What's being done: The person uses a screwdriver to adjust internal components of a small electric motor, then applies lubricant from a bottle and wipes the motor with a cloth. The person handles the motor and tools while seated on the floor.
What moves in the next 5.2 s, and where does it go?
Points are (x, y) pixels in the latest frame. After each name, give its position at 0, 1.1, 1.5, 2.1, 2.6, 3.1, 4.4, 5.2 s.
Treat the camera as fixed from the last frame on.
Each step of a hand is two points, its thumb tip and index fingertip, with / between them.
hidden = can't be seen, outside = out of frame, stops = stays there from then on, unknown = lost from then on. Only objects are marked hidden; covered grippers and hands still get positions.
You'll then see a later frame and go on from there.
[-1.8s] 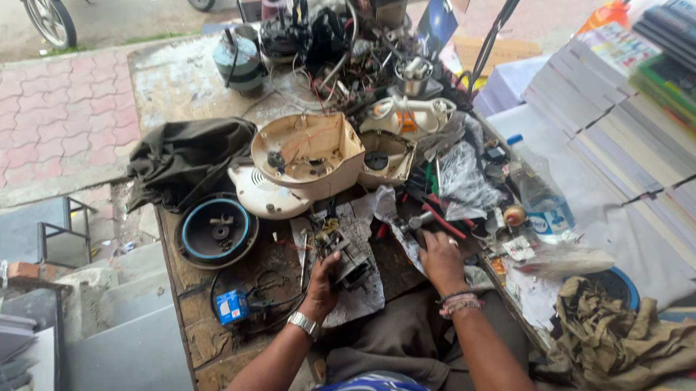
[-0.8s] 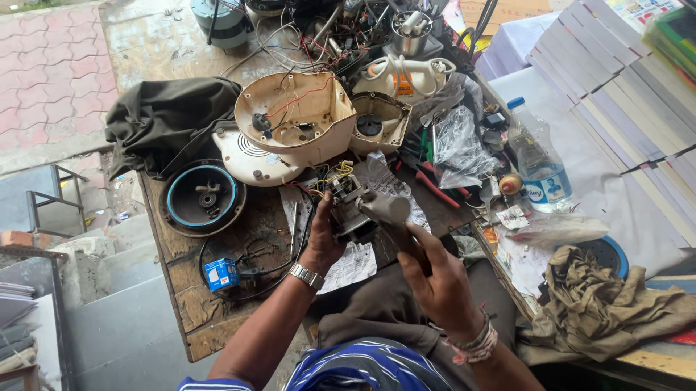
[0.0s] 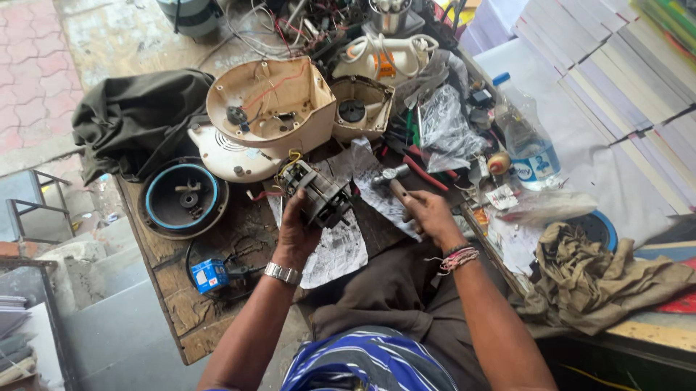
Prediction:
small electric motor: (318, 195) (337, 198) (337, 200) (314, 207) (314, 211) (320, 209) (332, 202) (335, 198)
orange-handled screwdriver: hidden hidden hidden (384, 198) (380, 194) (467, 204) (409, 177) (409, 177)
oil bottle with red nozzle: (498, 164) (498, 164) (498, 164) (498, 164) (498, 164) (498, 164) (437, 183) (399, 198)
left hand: (301, 197)/(314, 189) (328, 204)/(339, 188) (323, 207)/(335, 188) (302, 203)/(313, 190) (301, 209)/(312, 206) (307, 210)/(318, 205) (306, 188)/(333, 182) (309, 183)/(339, 179)
right hand: (405, 203)/(406, 196) (359, 221)/(375, 193) (359, 224)/(368, 196) (376, 225)/(380, 216) (378, 219)/(388, 204) (460, 233)/(461, 227) (432, 196)/(441, 169) (396, 205)/(386, 191)

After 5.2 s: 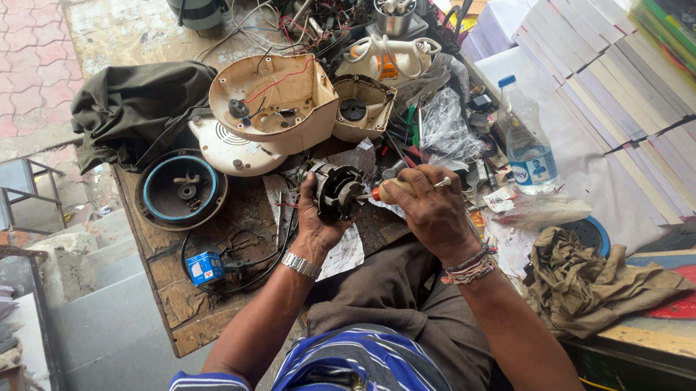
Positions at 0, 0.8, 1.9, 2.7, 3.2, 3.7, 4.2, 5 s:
oil bottle with red nozzle: (398, 191) (415, 200) (399, 199) (403, 200) (408, 204) (469, 195) (453, 188) (440, 186)
left hand: (308, 174)/(338, 172) (332, 177)/(320, 168) (331, 176)/(319, 170) (329, 177)/(324, 172) (317, 169)/(335, 169) (305, 173)/(330, 171) (301, 173)/(326, 168) (326, 191)/(332, 177)
right hand: (395, 198)/(386, 184) (404, 212)/(424, 184) (389, 211)/(407, 183) (395, 210)/(415, 185) (399, 212)/(419, 190) (461, 200)/(486, 188) (444, 194)/(470, 178) (370, 197)/(366, 188)

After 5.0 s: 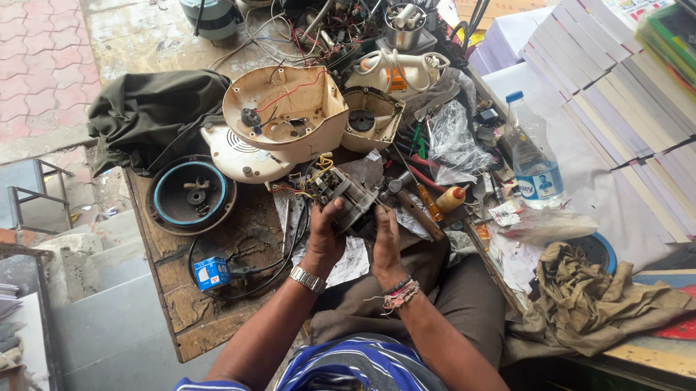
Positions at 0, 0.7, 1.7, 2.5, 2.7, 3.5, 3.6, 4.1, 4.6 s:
small electric motor: (346, 200) (354, 202) (358, 203) (361, 209) (359, 210) (352, 204) (343, 197) (335, 210) (337, 203)
khaki wiping rag: (584, 287) (584, 287) (584, 287) (584, 287) (584, 287) (584, 287) (584, 287) (584, 287) (647, 300)
left hand: (337, 200)/(342, 186) (346, 210)/(347, 185) (347, 212)/(351, 185) (350, 217)/(355, 189) (350, 218)/(354, 187) (345, 210)/(347, 188) (343, 200)/(335, 186) (335, 203)/(325, 205) (337, 222)/(310, 204)
right hand: (379, 208)/(375, 199) (375, 230)/(383, 202) (374, 233)/(386, 205) (375, 237)/(386, 209) (382, 232)/(380, 209) (386, 230)/(386, 209) (387, 232)/(400, 211) (404, 229)/(410, 216) (573, 300)/(590, 270)

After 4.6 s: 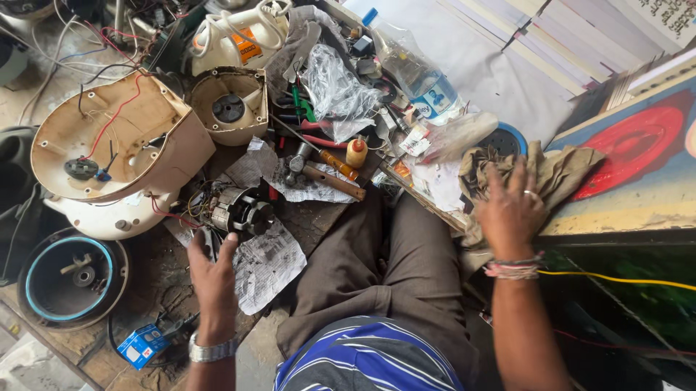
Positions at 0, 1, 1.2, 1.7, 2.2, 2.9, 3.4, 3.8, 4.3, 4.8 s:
khaki wiping rag: (527, 179) (324, 199) (274, 201) (291, 215) (258, 206) (188, 262) (187, 237) (223, 221) (185, 299) (179, 285)
left hand: (230, 237)/(197, 229) (346, 213)/(333, 183) (295, 190)/(295, 173) (313, 219)/(319, 194) (320, 255)/(313, 208) (207, 237)/(227, 214) (201, 228)/(222, 198) (258, 268)/(252, 222) (205, 237)/(232, 238) (205, 238)/(230, 223)
right hand: (481, 199)/(484, 167) (364, 200)/(355, 178) (338, 247)/(316, 218) (319, 196)/(323, 177) (325, 178)/(312, 161) (276, 249)/(258, 213) (258, 275)/(241, 231) (274, 230)/(260, 206) (261, 313)/(231, 263) (257, 287)/(254, 213)

